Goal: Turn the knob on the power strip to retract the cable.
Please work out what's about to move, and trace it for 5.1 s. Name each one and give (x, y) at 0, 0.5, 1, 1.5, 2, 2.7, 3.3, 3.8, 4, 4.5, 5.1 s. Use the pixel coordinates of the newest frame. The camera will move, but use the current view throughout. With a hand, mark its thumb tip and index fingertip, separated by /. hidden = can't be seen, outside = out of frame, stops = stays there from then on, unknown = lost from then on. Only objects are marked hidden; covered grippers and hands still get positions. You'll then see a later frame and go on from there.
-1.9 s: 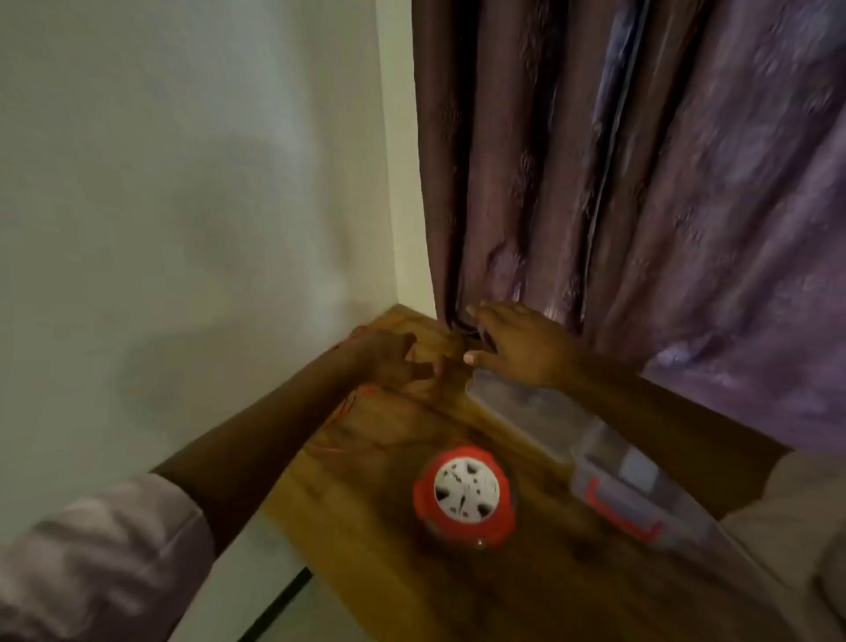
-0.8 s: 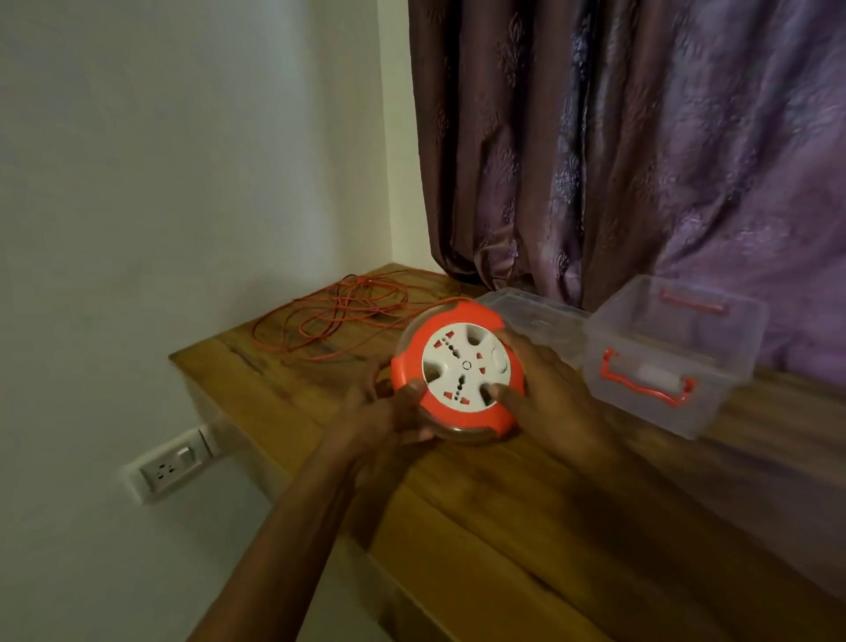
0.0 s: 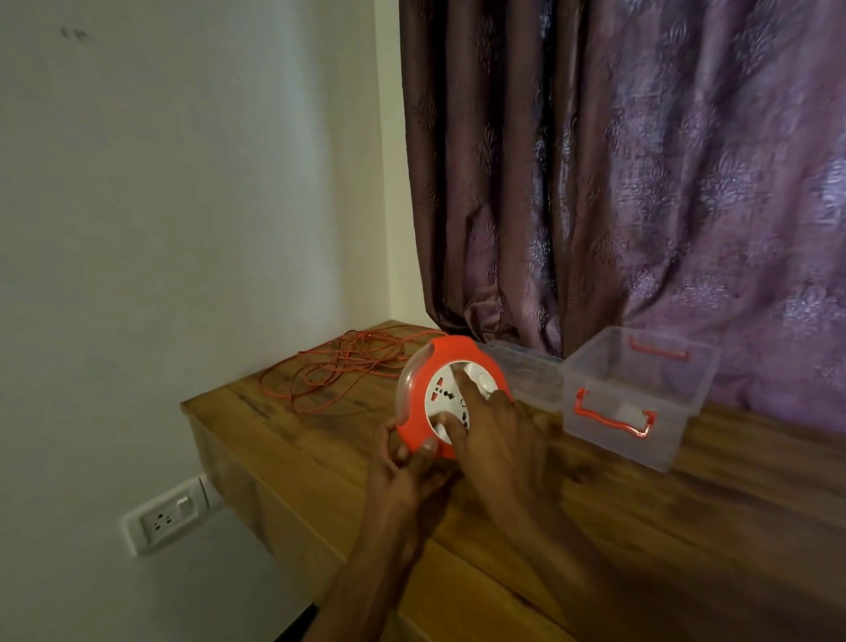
round red and white power strip reel with cable: (452, 397) (455, 355) (462, 335) (458, 345) (447, 352) (455, 351) (452, 352) (454, 353) (453, 353) (451, 354) (444, 353)
left hand: (440, 439)/(418, 413) (437, 399)/(415, 375) (447, 379)/(421, 360) (449, 384)/(422, 363) (437, 387)/(414, 365) (443, 389)/(422, 369) (435, 387)/(412, 372) (439, 390)/(416, 375) (440, 392)/(416, 373) (438, 391)/(415, 370) (433, 389)/(409, 372)
right hand: (440, 406)/(464, 356) (471, 357)/(472, 353) (455, 363)/(456, 313) (457, 352)/(484, 332) (456, 390)/(438, 343) (454, 363)/(482, 324) (448, 395)/(435, 348) (455, 390)/(444, 341) (450, 381)/(452, 332) (458, 365)/(474, 333) (450, 396)/(431, 347)

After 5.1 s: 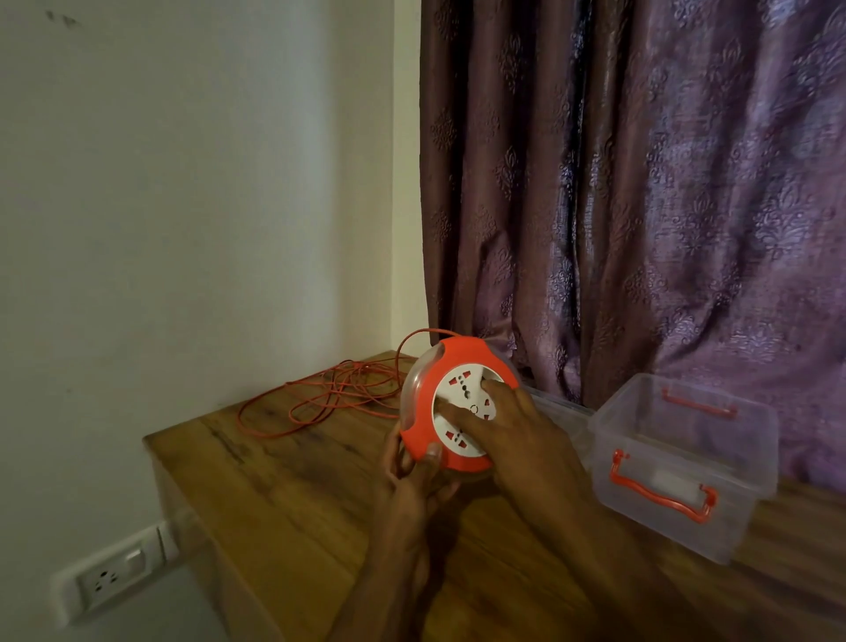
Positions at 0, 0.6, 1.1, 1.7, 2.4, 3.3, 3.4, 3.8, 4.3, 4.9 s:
right hand: (461, 453)/(441, 391) (459, 415)/(488, 368) (462, 447)/(445, 390) (461, 433)/(459, 372) (468, 441)/(455, 393) (456, 430)/(475, 370) (459, 421)/(482, 372) (481, 423)/(467, 380) (464, 454)/(444, 406) (455, 429)/(477, 373)

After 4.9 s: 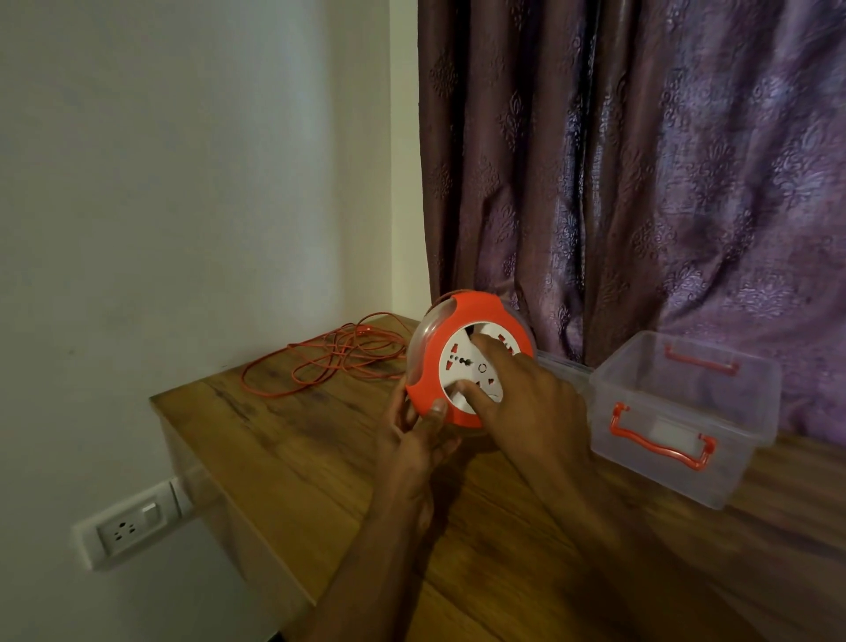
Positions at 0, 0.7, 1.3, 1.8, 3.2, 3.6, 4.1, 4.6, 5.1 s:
left hand: (448, 400)/(425, 371) (441, 396)/(414, 371) (441, 399)/(417, 373) (447, 401)/(423, 372) (442, 391)/(421, 365) (434, 388)/(413, 365) (439, 390)/(416, 364) stops
right hand: (456, 383)/(478, 328) (467, 390)/(448, 344) (459, 411)/(440, 360) (464, 372)/(482, 325) (458, 382)/(471, 326) (477, 379)/(476, 328) (465, 409)/(442, 372) (472, 392)/(456, 339) (476, 361)/(491, 322)

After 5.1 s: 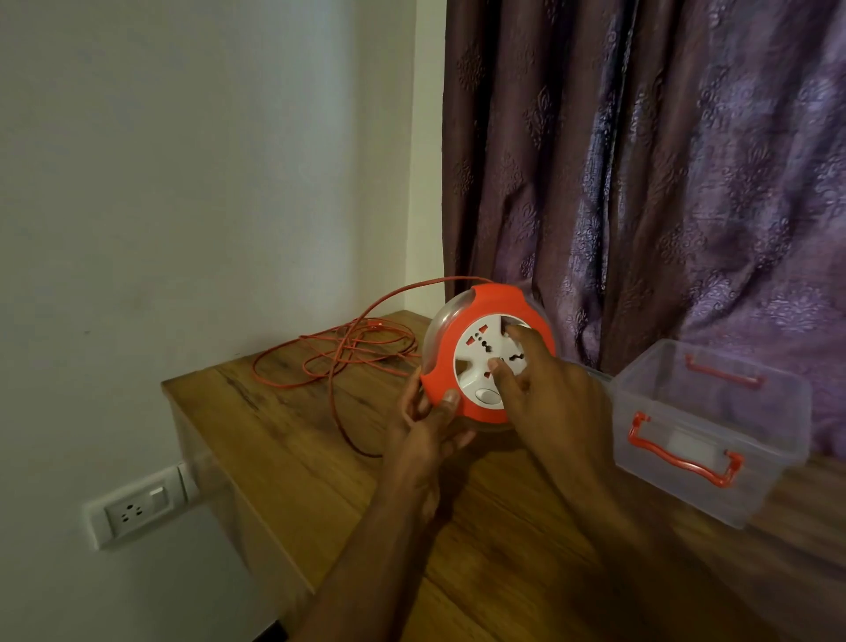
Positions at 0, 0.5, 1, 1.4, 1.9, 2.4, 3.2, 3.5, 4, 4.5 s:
right hand: (495, 362)/(511, 322) (488, 404)/(461, 354) (478, 383)/(485, 324) (492, 368)/(510, 320) (490, 410)/(458, 356) (486, 400)/(471, 342) (493, 374)/(484, 330) (490, 408)/(459, 365) (483, 407)/(460, 363) (478, 383)/(477, 335)

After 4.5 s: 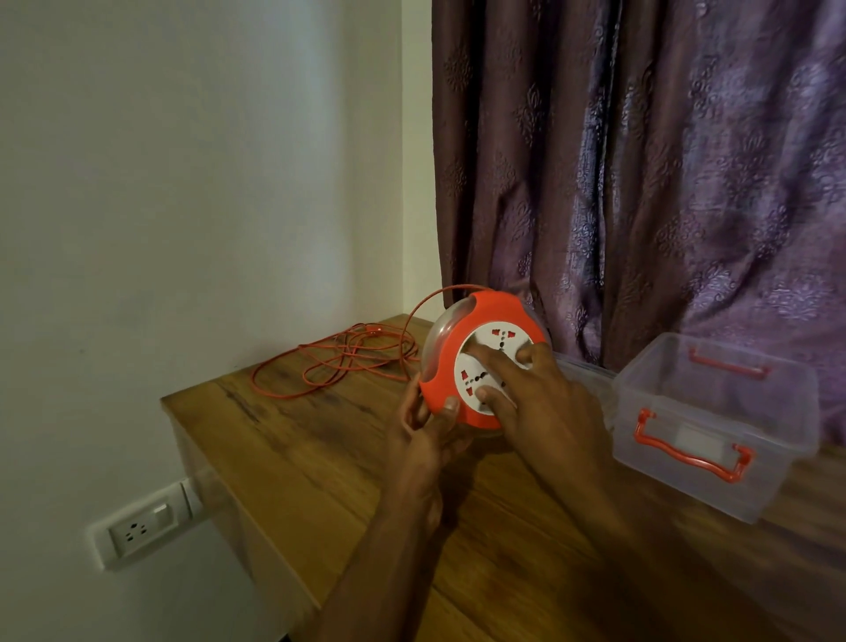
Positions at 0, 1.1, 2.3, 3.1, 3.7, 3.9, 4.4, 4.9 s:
right hand: (479, 387)/(477, 338) (486, 395)/(472, 339) (481, 410)/(451, 363) (472, 379)/(494, 322) (488, 366)/(510, 334) (489, 372)/(506, 332) (484, 396)/(463, 335) (478, 376)/(500, 321)

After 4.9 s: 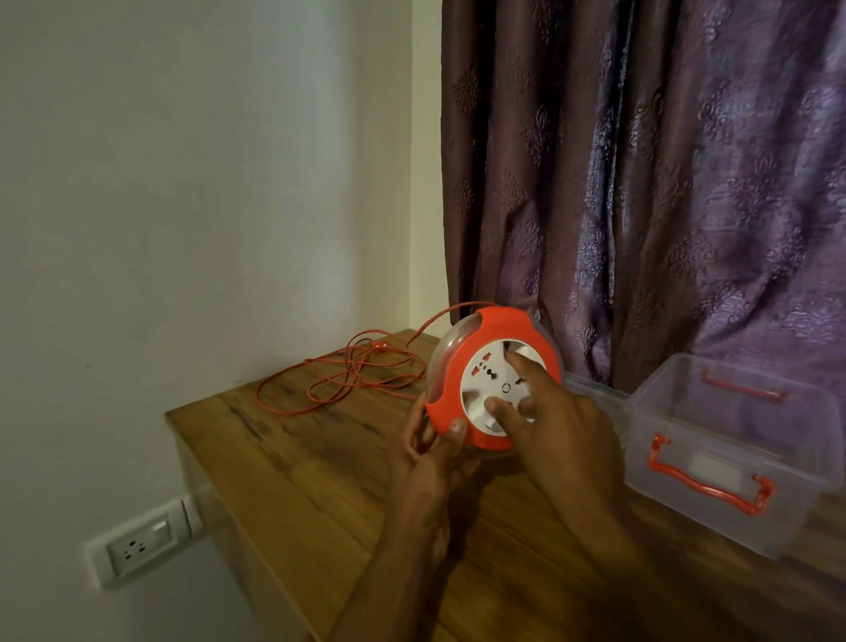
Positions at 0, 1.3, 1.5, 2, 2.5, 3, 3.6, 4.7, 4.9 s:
right hand: (487, 398)/(509, 342) (490, 410)/(488, 350) (485, 401)/(506, 345) (497, 405)/(488, 348) (484, 422)/(475, 363) (483, 402)/(504, 344) (498, 397)/(501, 342) (494, 414)/(484, 356) (485, 403)/(506, 348)

